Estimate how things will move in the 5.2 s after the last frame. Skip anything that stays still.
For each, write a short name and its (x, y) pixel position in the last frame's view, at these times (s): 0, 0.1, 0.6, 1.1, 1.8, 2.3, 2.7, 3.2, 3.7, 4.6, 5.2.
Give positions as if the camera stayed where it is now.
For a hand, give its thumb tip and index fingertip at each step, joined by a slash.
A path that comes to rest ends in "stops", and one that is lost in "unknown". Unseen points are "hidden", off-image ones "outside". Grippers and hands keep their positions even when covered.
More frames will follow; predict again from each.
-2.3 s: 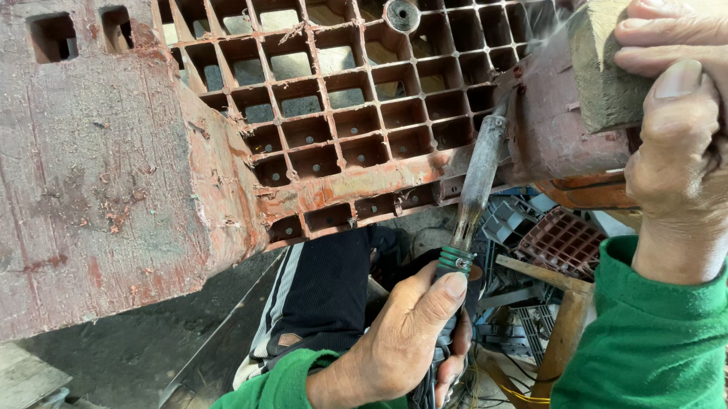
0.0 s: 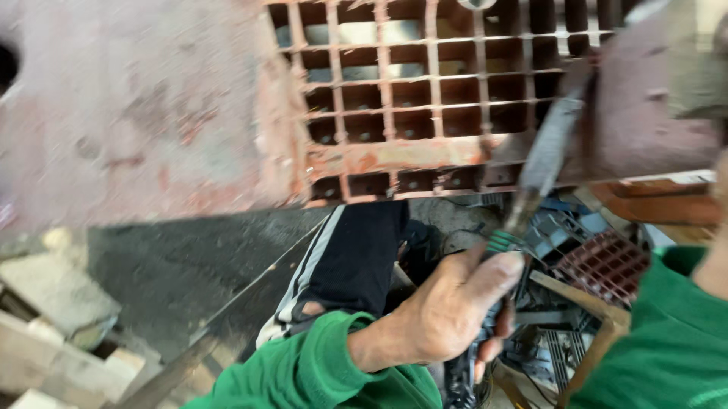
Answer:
soldering iron with green and black handle: (515, 222) (504, 226) (492, 240) (505, 244) (496, 244) (489, 240) (514, 245) (517, 243) (517, 243) (485, 251) (492, 244)
left hand: (510, 253)/(520, 279) (498, 255)/(515, 272) (478, 269)/(507, 284) (492, 277)/(517, 297) (502, 271)/(495, 286) (494, 265)/(486, 281) (512, 277)/(520, 296) (514, 274)/(529, 290) (514, 272)/(531, 293) (469, 281)/(495, 309) (483, 274)/(500, 302)

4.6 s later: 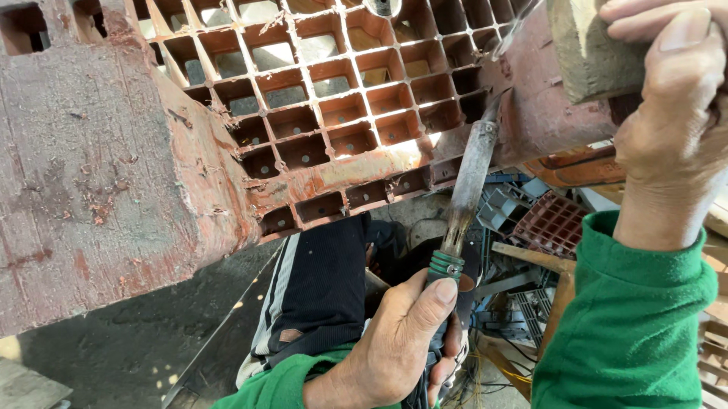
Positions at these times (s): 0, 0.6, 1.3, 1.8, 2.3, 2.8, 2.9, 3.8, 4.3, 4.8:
soldering iron with green and black handle: (452, 243) (456, 235) (456, 234) (470, 242) (476, 245) (471, 251) (468, 251) (469, 248) (469, 249) (481, 252)
left hand: (442, 279)/(474, 296) (454, 269)/(477, 288) (449, 264)/(468, 299) (475, 282)/(482, 292) (474, 275)/(492, 296) (468, 285)/(483, 297) (468, 283)/(482, 295) (467, 278)/(481, 292) (466, 280)/(488, 300) (473, 283)/(500, 305)
right hand: (681, 53)/(627, 54) (687, 48)/(629, 53) (556, 290)/(552, 241) (475, 329)/(464, 268) (478, 306)/(481, 254) (479, 308)/(466, 265) (477, 309)/(463, 269) (470, 299)/(466, 265) (476, 305)/(471, 265) (483, 318)/(490, 269)

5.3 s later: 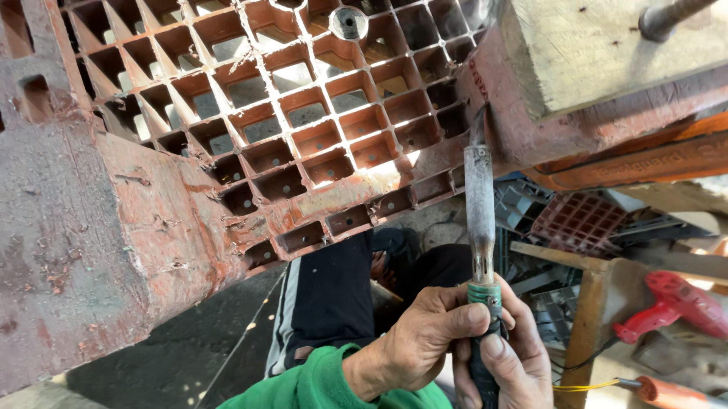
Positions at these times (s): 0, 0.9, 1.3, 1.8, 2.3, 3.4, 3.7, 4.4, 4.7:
soldering iron with green and black handle: (482, 270) (489, 273) (492, 271) (489, 270) (478, 265) (475, 275) (479, 271) (481, 238) (476, 233)
left hand: (480, 307)/(503, 320) (487, 309)/(501, 319) (494, 312)/(508, 322) (493, 308)/(506, 315) (480, 299)/(489, 311) (481, 313)/(489, 323) (481, 311)/(490, 316) (481, 290)/(486, 296) (469, 288)/(484, 290)
right hand: (488, 327)/(491, 284) (503, 336)/(489, 290) (508, 336)/(490, 288) (506, 333)/(485, 286) (492, 323)/(476, 275) (487, 339)/(477, 288) (491, 345)/(482, 282) (487, 308)/(479, 269) (494, 293)/(483, 266)

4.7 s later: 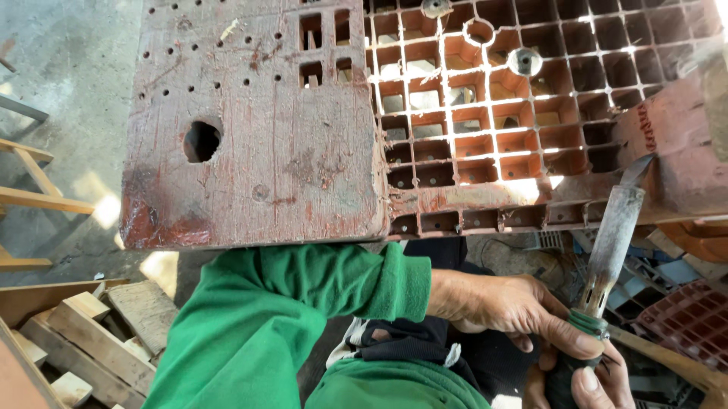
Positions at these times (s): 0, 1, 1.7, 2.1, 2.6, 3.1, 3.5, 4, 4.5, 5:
soldering iron with green and black handle: (593, 299) (587, 290) (612, 315) (614, 319) (541, 273) (586, 312) (581, 308) (577, 319) stops
left hand: (586, 344)/(591, 357) (566, 317)/(579, 322) (603, 343)/(626, 359) (606, 341)/(620, 349) (535, 303)/(560, 304) (590, 339)/(609, 345) (578, 337)/(600, 346) (572, 347)/(590, 356) (574, 350)/(593, 357) (578, 349)/(598, 358)
right hand: (592, 367)/(579, 338) (546, 310)/(510, 318) (609, 384)/(574, 368) (603, 380)/(575, 366) (545, 339)/(520, 319) (576, 379)/(554, 354) (566, 376)/(551, 347) (565, 385)/(548, 356) (566, 388)/(547, 360) (572, 391)/(554, 361)

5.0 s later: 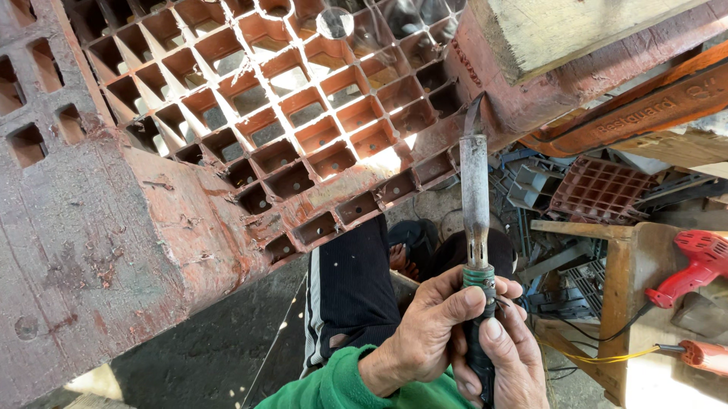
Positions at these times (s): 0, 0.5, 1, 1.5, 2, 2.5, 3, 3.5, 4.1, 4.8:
soldering iron with green and black handle: (478, 254) (481, 253) (487, 254) (492, 252) (492, 252) (494, 252) (483, 256) (485, 263) (493, 263) (493, 262)
left hand: (473, 290)/(497, 285) (473, 286)/(497, 280) (478, 282)/(499, 275) (485, 280)/(504, 273) (485, 280)/(503, 269) (487, 280)/(505, 271) (478, 286)/(506, 278) (480, 298)/(506, 287) (484, 294)/(509, 288) (485, 292)/(508, 287)
right hand: (492, 321)/(476, 296) (498, 317)/(479, 292) (504, 315)/(485, 288) (509, 310)/(489, 284) (508, 310)/(490, 284) (509, 309)/(489, 285) (494, 315)/(479, 288) (497, 326)/(484, 297) (507, 322)/(490, 297) (510, 322)/(497, 293)

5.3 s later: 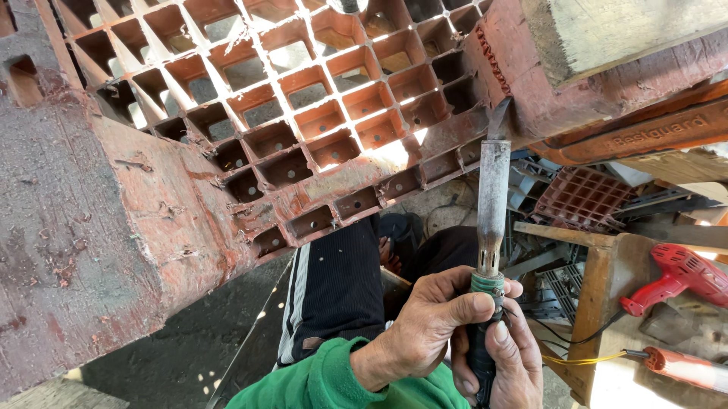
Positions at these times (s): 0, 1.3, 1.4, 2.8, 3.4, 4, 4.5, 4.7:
soldering iron with green and black handle: (488, 261) (488, 261) (487, 261) (466, 261) (458, 218) (446, 185) (447, 191) (449, 197)
left hand: (481, 294)/(502, 289) (480, 292)/(499, 288) (480, 293)/(499, 287) (473, 303)/(484, 283) (453, 265)/(476, 252) (434, 213)/(464, 217) (432, 220)/(459, 232) (435, 224)/(460, 240)
right hand: (501, 325)/(489, 293) (498, 321)/(483, 293) (499, 320)/(484, 293) (449, 344)/(458, 288) (463, 278)/(439, 281) (450, 236)/(422, 254) (451, 248)/(420, 266) (455, 254)/(420, 277)

